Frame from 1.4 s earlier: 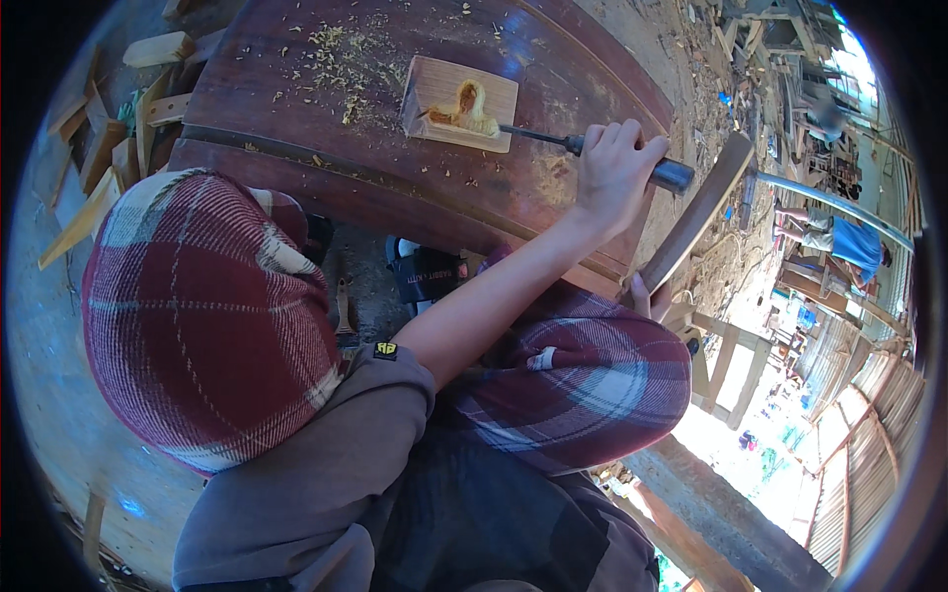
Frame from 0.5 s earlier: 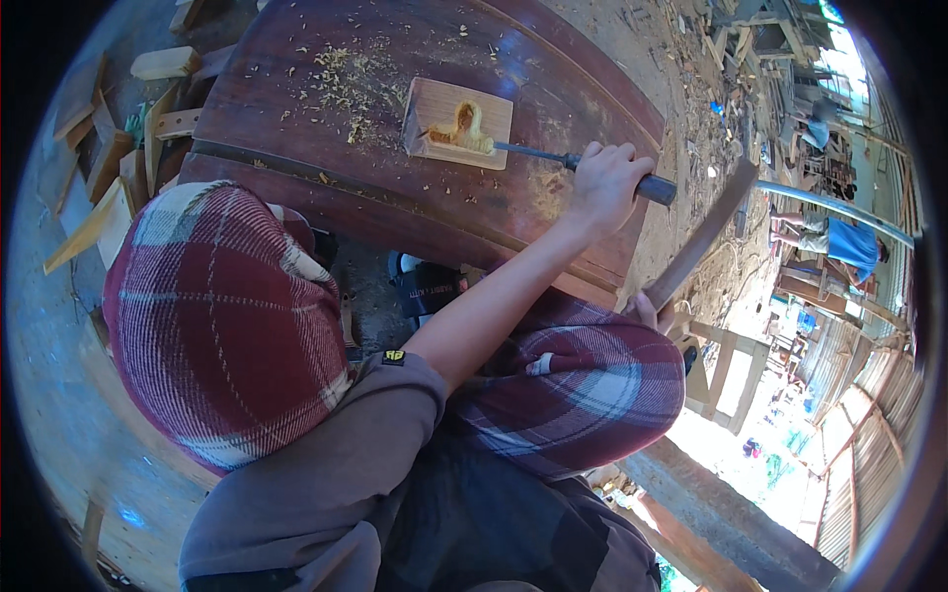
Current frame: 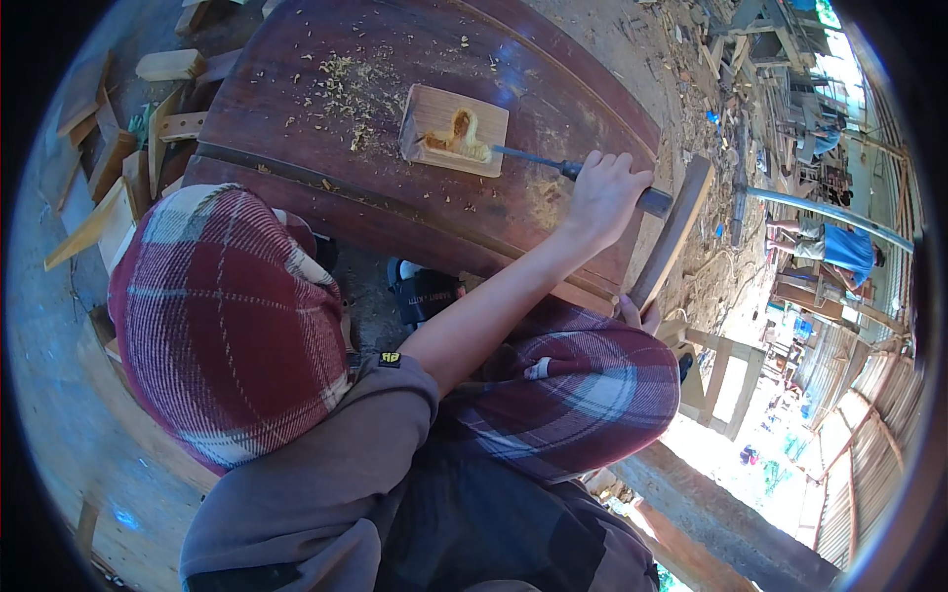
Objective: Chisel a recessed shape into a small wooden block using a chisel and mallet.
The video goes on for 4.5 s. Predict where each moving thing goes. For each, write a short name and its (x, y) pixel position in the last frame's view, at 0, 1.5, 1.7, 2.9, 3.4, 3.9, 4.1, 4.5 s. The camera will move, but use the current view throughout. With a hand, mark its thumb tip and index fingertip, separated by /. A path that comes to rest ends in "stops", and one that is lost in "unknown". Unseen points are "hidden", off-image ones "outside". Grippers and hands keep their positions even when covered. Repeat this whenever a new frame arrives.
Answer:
dark-handled metal chisel: (584, 175) (584, 165) (573, 164) (580, 156) (571, 142) (563, 138) stops
wooden stick mallet: (670, 240) (706, 282) (648, 232) (646, 227) (650, 232) (624, 223) (686, 245) (685, 246)
left hand: (633, 193)/(646, 187) (639, 175)/(645, 177) (626, 171)/(633, 172) (640, 165)/(645, 162) (627, 142)/(638, 136) (621, 134)/(631, 130) stops
right hand: (620, 297)/(641, 293) (651, 293)/(652, 289) (622, 285)/(624, 282) (612, 276)/(612, 275) (617, 279)/(615, 279) (619, 265)/(616, 260) (640, 261)/(635, 253) (637, 266)/(638, 260)

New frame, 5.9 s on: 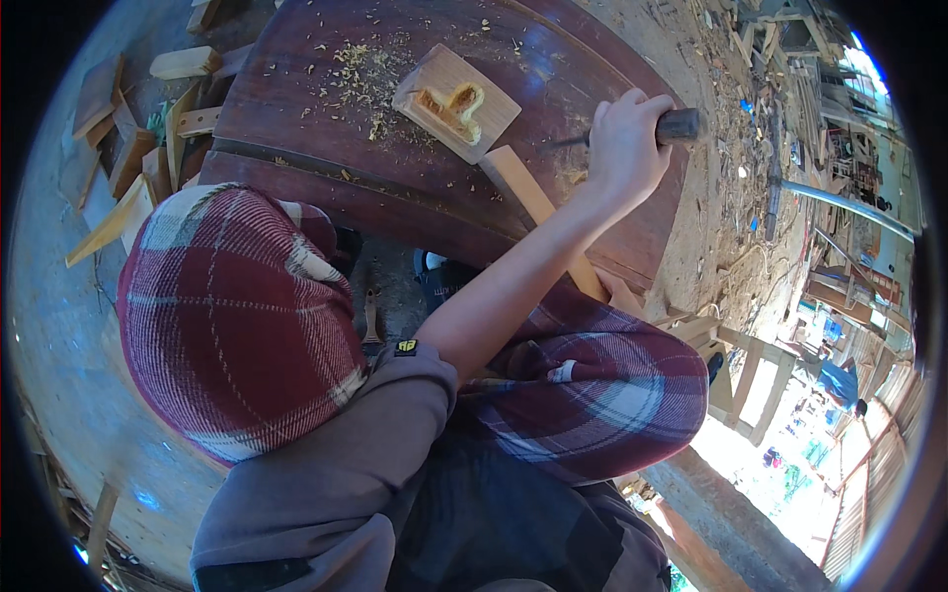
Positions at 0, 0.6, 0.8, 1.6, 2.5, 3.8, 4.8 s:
dark-handled metal chisel: (619, 133) (590, 128) (582, 123) (573, 99) (561, 107) (575, 87) (575, 94)
wooden stick mallet: (545, 219) (622, 235) (622, 221) (690, 225) (733, 190) (699, 190) (701, 195)
left hand: (663, 136)/(670, 120) (656, 133)/(669, 121) (643, 122)/(655, 110) (637, 89)/(642, 77) (622, 92)/(629, 89) (645, 91)/(655, 72) (639, 98)/(649, 80)
right hand: (568, 300)/(578, 269) (603, 296)/(617, 272) (608, 293)/(621, 273) (653, 278)/(665, 268) (698, 228)/(696, 213) (666, 243)/(670, 228) (665, 250)/(670, 233)

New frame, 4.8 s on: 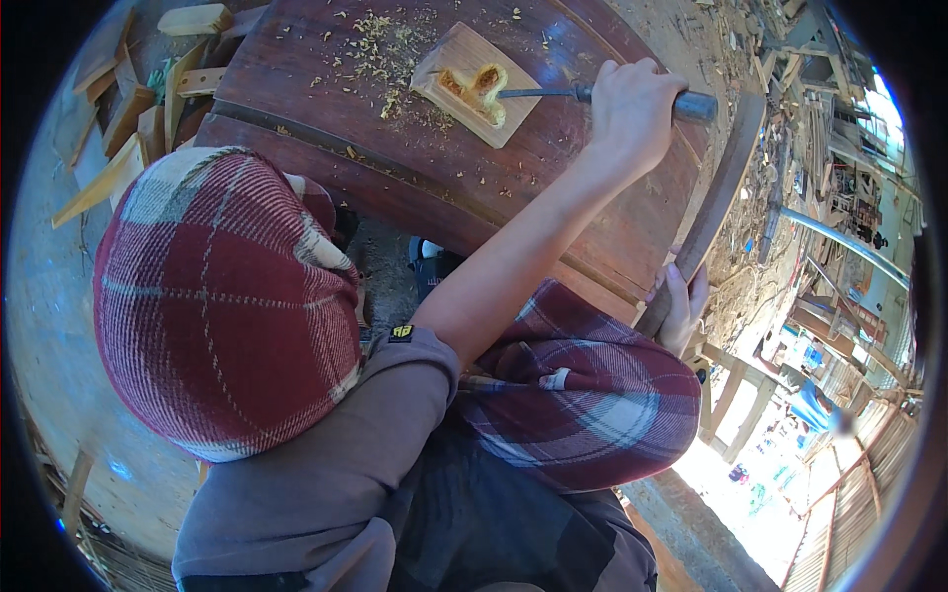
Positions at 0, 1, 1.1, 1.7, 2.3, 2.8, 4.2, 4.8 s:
dark-handled metal chisel: (600, 96) (602, 101) (600, 100) (592, 110) (590, 109) (564, 109) (583, 110) (576, 111)
wooden stick mallet: (711, 216) (718, 221) (722, 223) (674, 212) (690, 225) (666, 218) (670, 211) (660, 213)
left hand: (666, 112)/(679, 95) (665, 111)/(677, 99) (664, 111)/(674, 99) (650, 120)/(661, 117) (651, 120)/(660, 118) (628, 111)/(636, 109) (649, 129)/(662, 123) (635, 125)/(649, 123)
right hand: (669, 266)/(675, 249) (672, 268)/(678, 253) (675, 267)/(681, 252) (654, 251)/(651, 244) (659, 257)/(658, 251) (648, 253)/(648, 250) (655, 254)/(649, 249) (643, 253)/(639, 245)

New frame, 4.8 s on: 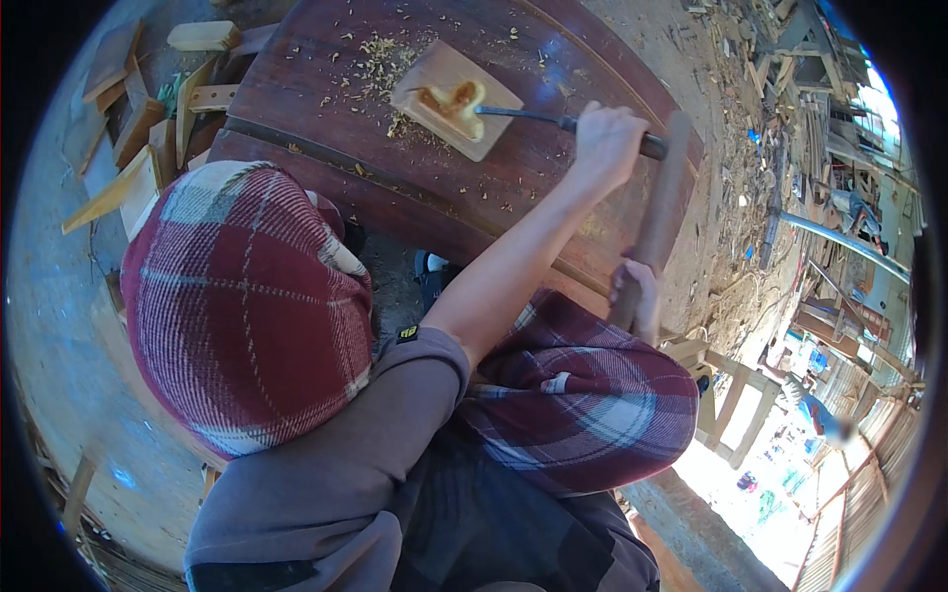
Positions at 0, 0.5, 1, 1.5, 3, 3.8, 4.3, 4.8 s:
dark-handled metal chisel: (573, 126) (566, 123) (583, 121) (582, 129) (575, 136) (559, 129) (576, 112) (530, 79)
wooden stick mallet: (656, 222) (680, 230) (672, 226) (667, 229) (667, 228) (682, 226) (647, 208) (586, 176)
left hand: (630, 137)/(644, 135) (624, 136)/(635, 134) (642, 140)/(659, 134) (638, 158)/(655, 146) (631, 162)/(644, 159) (617, 158)/(634, 150) (634, 114)/(647, 99) (585, 76)/(586, 56)
right hand: (640, 262)/(637, 254) (644, 266)/(644, 256) (641, 266)/(642, 257) (638, 267)/(641, 258) (636, 274)/(638, 264) (638, 277)/(645, 262) (620, 260)/(629, 250) (578, 250)/(613, 214)

